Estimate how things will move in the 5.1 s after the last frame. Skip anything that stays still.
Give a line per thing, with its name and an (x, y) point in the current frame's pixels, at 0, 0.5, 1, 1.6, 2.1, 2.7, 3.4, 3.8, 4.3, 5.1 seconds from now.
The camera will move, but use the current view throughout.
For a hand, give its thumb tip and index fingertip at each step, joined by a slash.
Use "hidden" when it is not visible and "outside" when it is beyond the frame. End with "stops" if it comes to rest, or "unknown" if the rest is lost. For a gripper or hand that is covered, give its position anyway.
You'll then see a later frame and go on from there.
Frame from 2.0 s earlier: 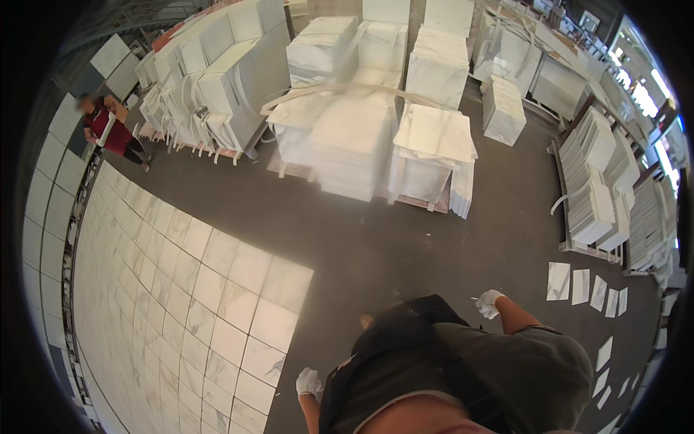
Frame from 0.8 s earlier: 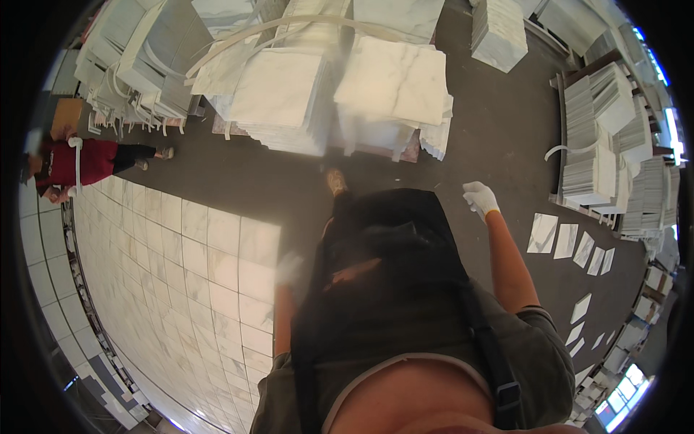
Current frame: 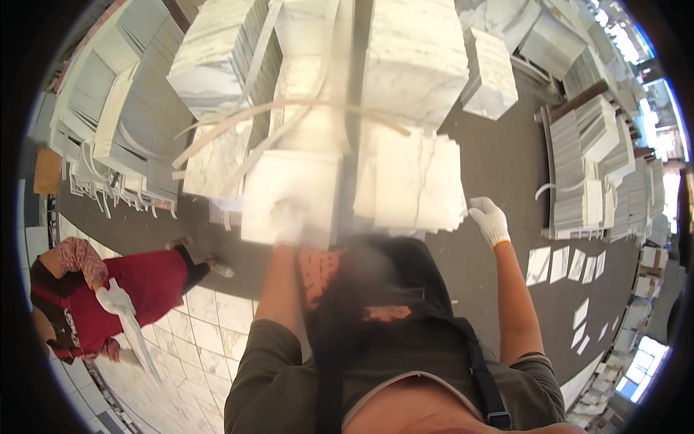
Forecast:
plain white marble tile: outside outside outside outside outside outside outside outside (236, 128) (285, 196)
left hand: (302, 214)/(288, 200) (314, 216)/(291, 197) (317, 219)/(295, 203) (292, 44)/(283, 37) outside outside outside outside (219, 123)/(205, 127) (254, 204)/(252, 206)
right hand: (472, 210)/(473, 201) (409, 54)/(417, 35) (390, 31)/(397, 18) (392, 33)/(398, 19) (390, 31)/(397, 18) (388, 30)/(396, 17) (388, 32)/(396, 19) (389, 31)/(397, 19) (392, 31)/(395, 17) (393, 27)/(397, 15)

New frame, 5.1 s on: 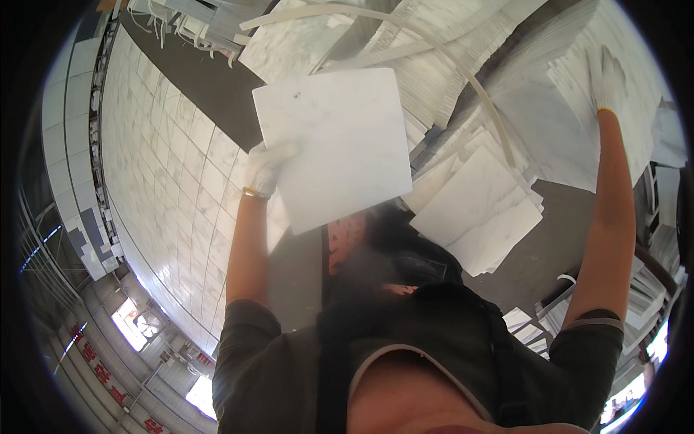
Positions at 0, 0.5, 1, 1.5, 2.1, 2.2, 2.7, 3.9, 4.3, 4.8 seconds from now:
plain white marble tile: (336, 146) (346, 143) stops
left hand: (293, 146)/(293, 137) (305, 146)/(301, 149) (252, 150)/(251, 158) (309, 174)/(304, 178) unknown

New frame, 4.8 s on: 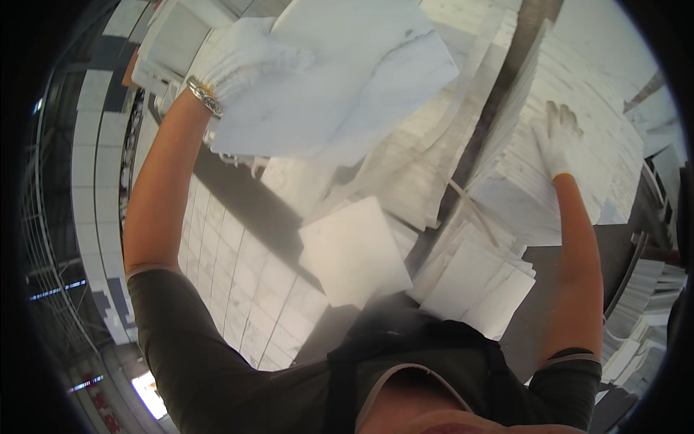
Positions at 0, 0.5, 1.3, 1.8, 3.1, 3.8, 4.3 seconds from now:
white marble tile with a long grey vein: (334, 85) (314, 246) (356, 252) (357, 250) (358, 256) stops
left hand: (308, 65)/(290, 49) (288, 243)/(283, 237) (323, 267)/(322, 266) (327, 270)/(321, 275) (399, 56)/(387, 38) (375, 195)/(374, 163) (322, 335)/(318, 318)
right hand: (539, 123)/(552, 102) (545, 113)/(554, 92) (551, 110)/(559, 90) (552, 111)/(560, 91) (537, 125)/(553, 106) (538, 124)/(551, 104) (548, 193)/(559, 171)

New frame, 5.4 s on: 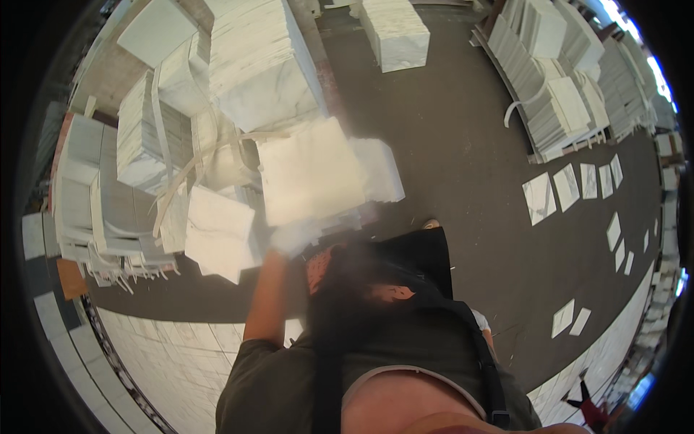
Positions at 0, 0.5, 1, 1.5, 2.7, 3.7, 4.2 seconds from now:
plain white marble tile: (158, 30) (158, 30) (158, 30) (158, 30) (152, 30) (156, 43) (180, 7)
left hand: (325, 232)/(317, 220) (367, 225)/(356, 214) (355, 170)/(334, 174) (290, 76)/(268, 86) (226, 71)/(211, 84) stops
right hand: (467, 311)/(465, 309) (530, 229)/(528, 224) (509, 114)/(506, 111) (499, 104)/(491, 106) (156, 8)/(150, 11) (132, 40)/(131, 40) (160, 2)/(159, 4)

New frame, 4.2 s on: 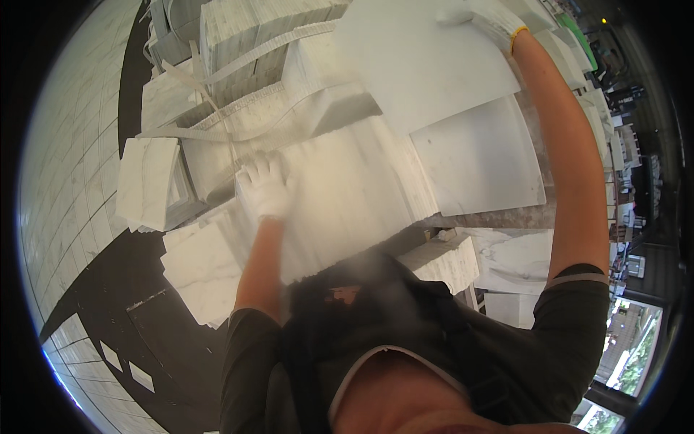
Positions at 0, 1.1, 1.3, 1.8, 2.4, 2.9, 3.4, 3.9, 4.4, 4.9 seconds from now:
plain white marble tile: (425, 60) (475, 147) (464, 149) stops
white marble tile with small specks: (410, 20) (410, 20) (410, 20) (410, 20) (404, 12) (404, 15) (388, 10) (387, 112) (371, 198) (262, 248)
left hand: (294, 173)/(273, 152) (293, 172)/(271, 150) (292, 171)/(270, 151) (292, 175)/(270, 155) (294, 176)/(272, 154) (292, 175)/(271, 155) (294, 172)/(272, 153) (313, 154)/(316, 144) (321, 215)/(317, 203) (219, 273)/(218, 261)
right hand: (441, 23)/(440, 18) (508, 144)/(520, 140) (520, 134)/(530, 133) outside outside outside outside (469, 82)/(455, 69) (435, 179)/(424, 172) (290, 211)/(285, 198)

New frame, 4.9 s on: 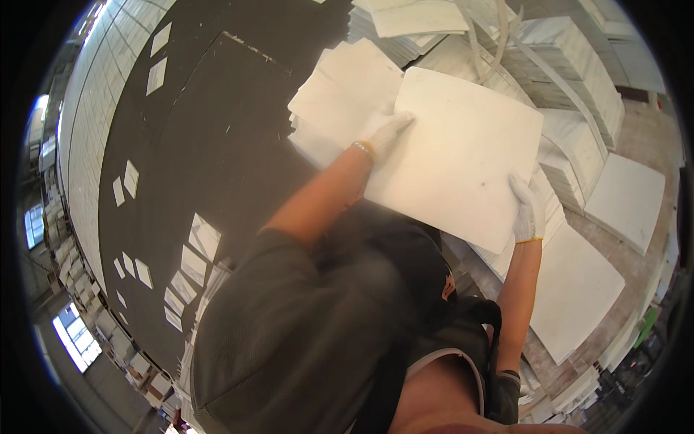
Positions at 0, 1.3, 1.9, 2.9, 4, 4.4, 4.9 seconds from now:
white marble tile with small specks: (455, 155) (353, 105) (365, 93) stops
white marble tile with a dark mark: (626, 201) (626, 201) (626, 201) (621, 201) (624, 226) (583, 285) (568, 288)
left hand: (411, 117)/(412, 110) (310, 87)/(306, 86) (494, 121)/(492, 103) (514, 146)/(516, 125) stops
right hand: (515, 177)/(511, 165) (382, 120)/(378, 118) (530, 136)/(537, 126) (652, 202)/(650, 203) (651, 232)/(652, 231) (609, 295)/(612, 289) (584, 307)/(587, 306)

